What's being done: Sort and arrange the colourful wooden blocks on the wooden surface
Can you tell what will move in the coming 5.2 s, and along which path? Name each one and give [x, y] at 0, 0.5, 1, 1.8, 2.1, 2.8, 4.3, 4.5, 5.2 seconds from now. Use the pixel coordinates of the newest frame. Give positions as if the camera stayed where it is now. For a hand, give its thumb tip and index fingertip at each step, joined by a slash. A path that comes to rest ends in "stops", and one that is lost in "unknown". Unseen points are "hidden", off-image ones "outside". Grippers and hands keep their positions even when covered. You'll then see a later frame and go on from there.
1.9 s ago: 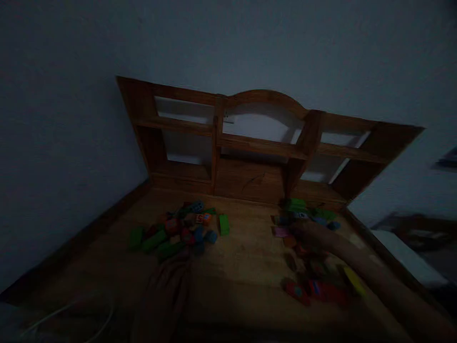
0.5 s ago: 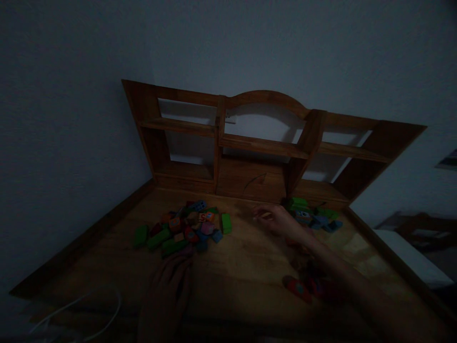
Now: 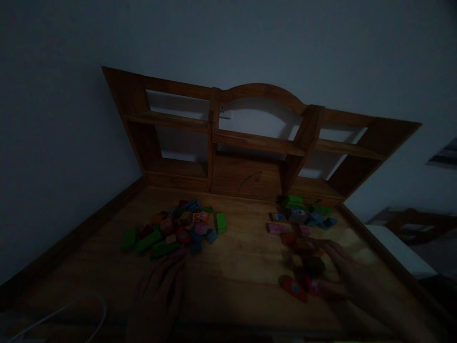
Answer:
long red block: hidden [330, 287] [327, 270] [183, 208] [187, 206] [205, 208] stops
orange picture blocks: [307, 245] [307, 245] [307, 245] [307, 245] [307, 245] [307, 245] [220, 224] [185, 237] [185, 240]
right hand: [316, 276]/[309, 245] [322, 292]/[317, 279] [317, 266]/[318, 262] [176, 215]/[183, 208] [183, 208]/[188, 207] [223, 223]/[215, 212] [219, 236]/[218, 224] [177, 244]/[183, 235] [209, 239]/[208, 229]

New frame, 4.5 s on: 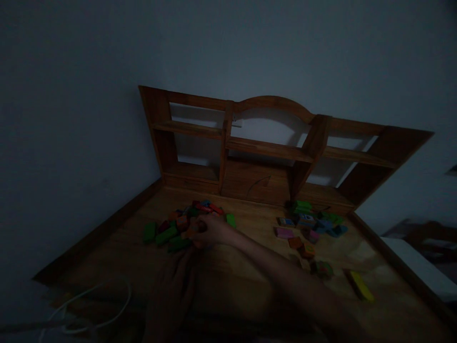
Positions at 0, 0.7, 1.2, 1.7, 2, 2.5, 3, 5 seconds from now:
grey picture cube: [306, 221] [306, 221] [307, 220] [302, 217] [270, 205] [192, 217] [205, 217] [205, 217]
blue wooden block: hidden hidden hidden hidden hidden hidden [333, 231] [321, 211]
left hand: [192, 269]/[194, 250] [193, 271]/[200, 248] [191, 273]/[202, 254] [191, 271]/[202, 250] [193, 269]/[198, 246] [193, 269]/[199, 247] [194, 269]/[199, 247] [190, 274]/[202, 254]
right hand: [191, 239]/[196, 232] [221, 236]/[220, 227] [312, 223]/[305, 213] [303, 223]/[302, 220] [266, 214]/[268, 210] [195, 223]/[190, 218] [207, 222]/[200, 220] [320, 217]/[320, 214]

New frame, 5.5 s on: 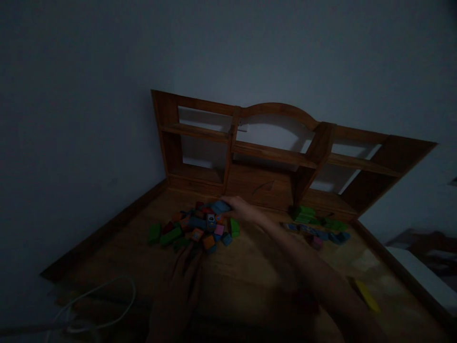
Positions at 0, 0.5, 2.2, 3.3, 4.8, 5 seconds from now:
blue wooden block: [220, 207] [179, 214] [177, 235] stops
green wooden blocks: [306, 212] [306, 212] [300, 209] [198, 215] [212, 213] [212, 213]
left hand: [197, 272]/[203, 250] [195, 270]/[200, 250] [175, 270]/[187, 253] [179, 262]/[184, 248] [176, 269]/[186, 248] [175, 270]/[185, 250]
right hand: [221, 216]/[218, 206] [183, 222]/[180, 217] [305, 213]/[299, 206] [196, 217]/[196, 211] [302, 217]/[298, 214] [303, 216]/[300, 213]

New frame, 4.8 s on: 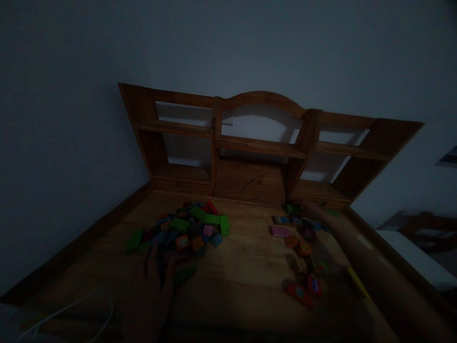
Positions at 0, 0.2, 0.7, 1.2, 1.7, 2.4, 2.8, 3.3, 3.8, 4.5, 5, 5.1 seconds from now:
green rectangular block: [293, 209] [292, 208] [217, 215] [185, 223] [189, 237] stops
olive round blocks: [319, 268] [319, 268] hidden hidden hidden hidden hidden [316, 269] [315, 266] [215, 248] [213, 245] [211, 238]
left hand: [162, 275]/[172, 253] [160, 277]/[172, 255] [164, 272]/[171, 252] [163, 271]/[168, 250] [186, 264]/[161, 242] [191, 265]/[179, 239] stops
right hand: [295, 209]/[290, 206] [295, 208]/[292, 205] [220, 224]/[216, 213] [185, 233]/[182, 222] [184, 220]/[184, 216] [303, 256]/[295, 232] [307, 311]/[315, 263] [322, 277]/[312, 263] [324, 277]/[315, 261] [220, 258]/[213, 239] [215, 252]/[211, 237] [212, 247]/[209, 232]

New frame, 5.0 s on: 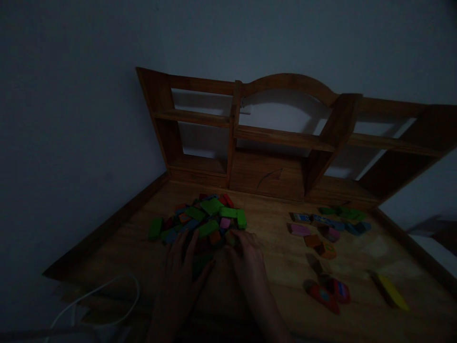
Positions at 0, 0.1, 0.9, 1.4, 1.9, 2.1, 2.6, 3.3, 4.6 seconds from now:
olive round blocks: [231, 238] [230, 232] [230, 244] [225, 250] stops
pair of red picture blocks: [331, 293] [331, 293] [331, 293] [331, 293] [331, 293] [327, 294] [252, 253] [234, 247] [234, 247]
right hand: [234, 246]/[229, 231] [231, 241]/[228, 226] [242, 250]/[241, 227] [233, 277]/[224, 251] [318, 284]/[327, 259] [324, 303]/[331, 283] [261, 264]/[257, 241] [267, 258]/[265, 230] [311, 250]/[312, 249]

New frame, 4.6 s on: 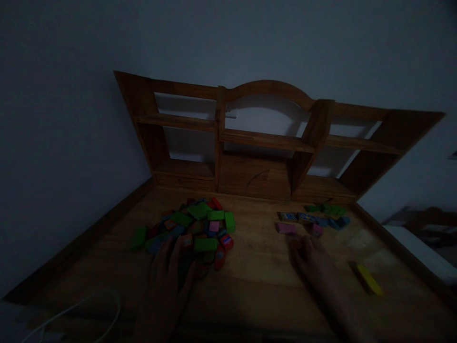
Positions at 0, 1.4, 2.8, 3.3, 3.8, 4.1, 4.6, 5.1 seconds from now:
pair of orange cubes: [300, 244] [202, 220] [210, 228] stops
dark pink cube: [317, 231] [317, 231] [317, 231] hidden hidden hidden hidden [214, 246]
right hand: [297, 248]/[298, 246] [200, 224]/[200, 216] [321, 221]/[323, 206] [301, 225]/[301, 212] [303, 213]/[307, 210] [254, 195]/[256, 197] [182, 230]/[189, 210] [202, 271]/[210, 208]

